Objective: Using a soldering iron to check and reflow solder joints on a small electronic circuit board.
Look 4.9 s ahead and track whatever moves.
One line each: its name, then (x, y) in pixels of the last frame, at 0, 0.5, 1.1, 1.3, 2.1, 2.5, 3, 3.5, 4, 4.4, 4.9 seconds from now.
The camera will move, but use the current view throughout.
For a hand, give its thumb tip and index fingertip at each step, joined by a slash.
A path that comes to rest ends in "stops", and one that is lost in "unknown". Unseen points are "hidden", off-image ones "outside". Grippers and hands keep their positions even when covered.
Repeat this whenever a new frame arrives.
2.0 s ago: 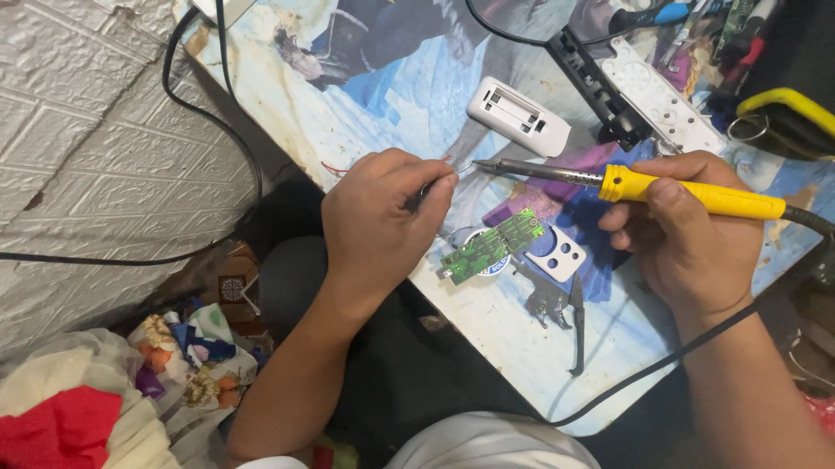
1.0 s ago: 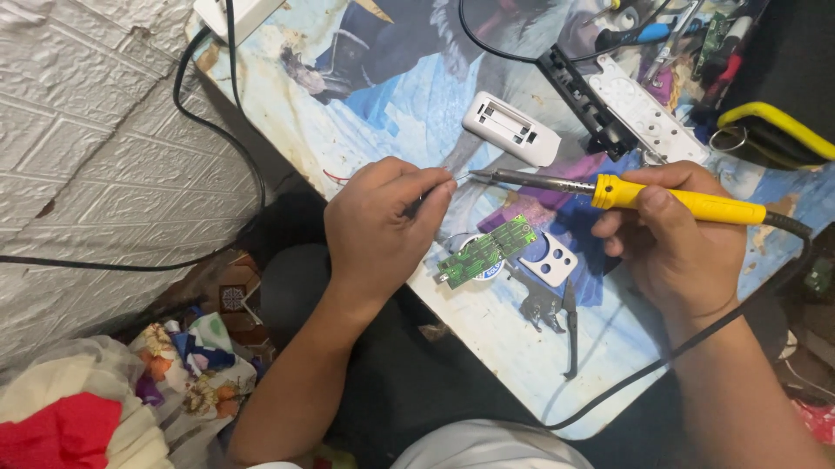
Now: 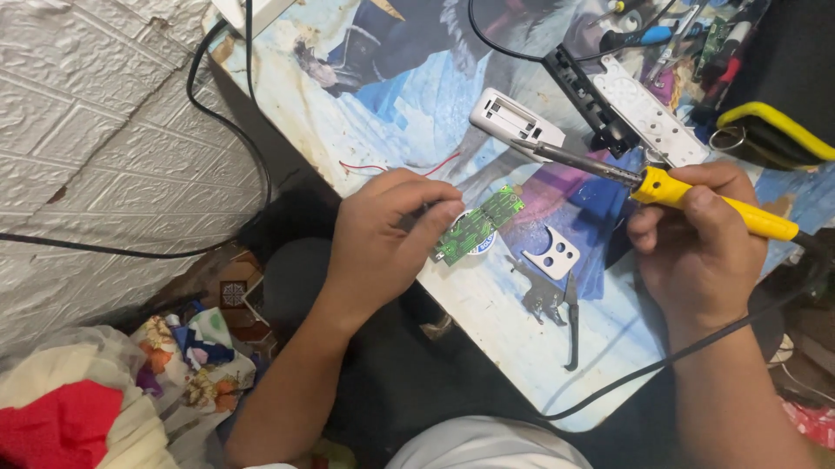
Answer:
yellow-handled soldering iron: (658, 186) (683, 200) (692, 221) (696, 221) (672, 231) (658, 236) (641, 263) (589, 271) (667, 335) (636, 414) (640, 410)
thin red wire: (401, 171) (400, 158) (399, 145) (399, 141) hidden hidden hidden hidden hidden hidden hidden
left hand: (453, 203)/(454, 194) (443, 153)/(438, 140) (430, 137)/(419, 142) (411, 143)/(415, 139) (367, 154)/(379, 143) (398, 212)/(404, 195) (481, 298)/(481, 289) (514, 327)/(513, 321) (478, 319)/(475, 307) (473, 318)/(464, 305) (469, 319)/(461, 302)
right hand: (690, 194)/(678, 180) (730, 211)/(706, 196) (738, 237)/(715, 212) (738, 237)/(717, 213) outside (669, 289)/(678, 248) (598, 327)/(633, 313) (558, 325)/(594, 324) (701, 421)/(712, 346) (679, 463)/(662, 433) (677, 456)/(663, 422)

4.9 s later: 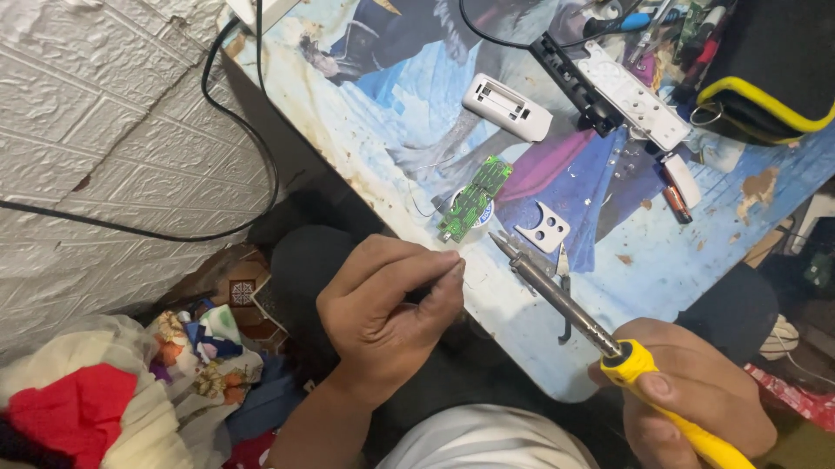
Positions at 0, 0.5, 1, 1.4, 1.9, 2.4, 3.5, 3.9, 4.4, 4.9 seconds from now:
yellow-handled soldering iron: (625, 361) (624, 361) (625, 364) (644, 270) (647, 278) (660, 281) (602, 275) (658, 330) (640, 333) (632, 333)
green circuit board: (476, 199) (476, 199) (476, 199) (476, 199) (506, 220) (510, 221) stops
left hand: (461, 273)/(453, 257) (464, 275)/(456, 259) (469, 277)/(461, 263) (450, 227)/(449, 223) (489, 225)/(490, 230) (494, 275)/(498, 270) (517, 279)/(521, 290) (500, 236)/(501, 236) (484, 229)/(497, 238) (494, 220)/(498, 237)
right hand: (660, 401)/(646, 369) (659, 404)/(643, 371) (660, 403)/(644, 370) (646, 322)/(642, 297) (655, 325)/(654, 297) (651, 332)/(666, 310) (581, 314)/(605, 307) (664, 373)/(673, 338) (680, 373)/(669, 336) (669, 367)/(656, 337)

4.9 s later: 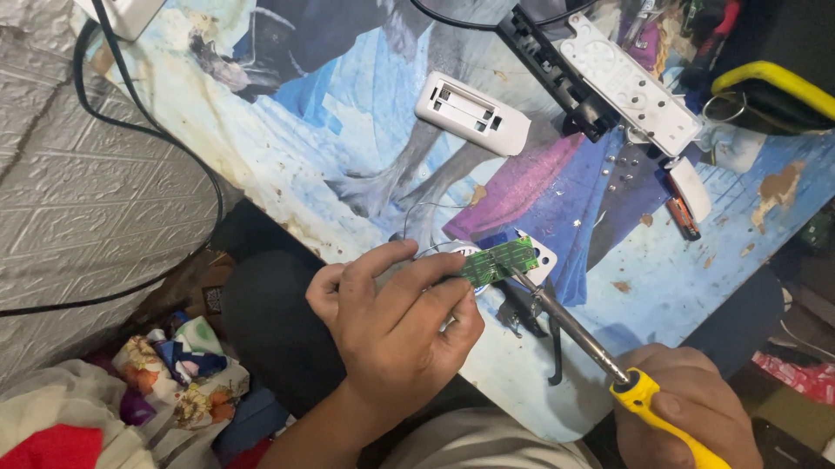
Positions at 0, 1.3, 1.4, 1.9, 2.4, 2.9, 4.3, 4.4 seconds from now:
yellow-handled soldering iron: (630, 387) (620, 387) (620, 387) (616, 384) stops
right hand: (674, 436)/(658, 392) (660, 426)/(640, 390) (659, 424)/(640, 390) (657, 423)/(637, 392) (657, 422)/(639, 389) stops

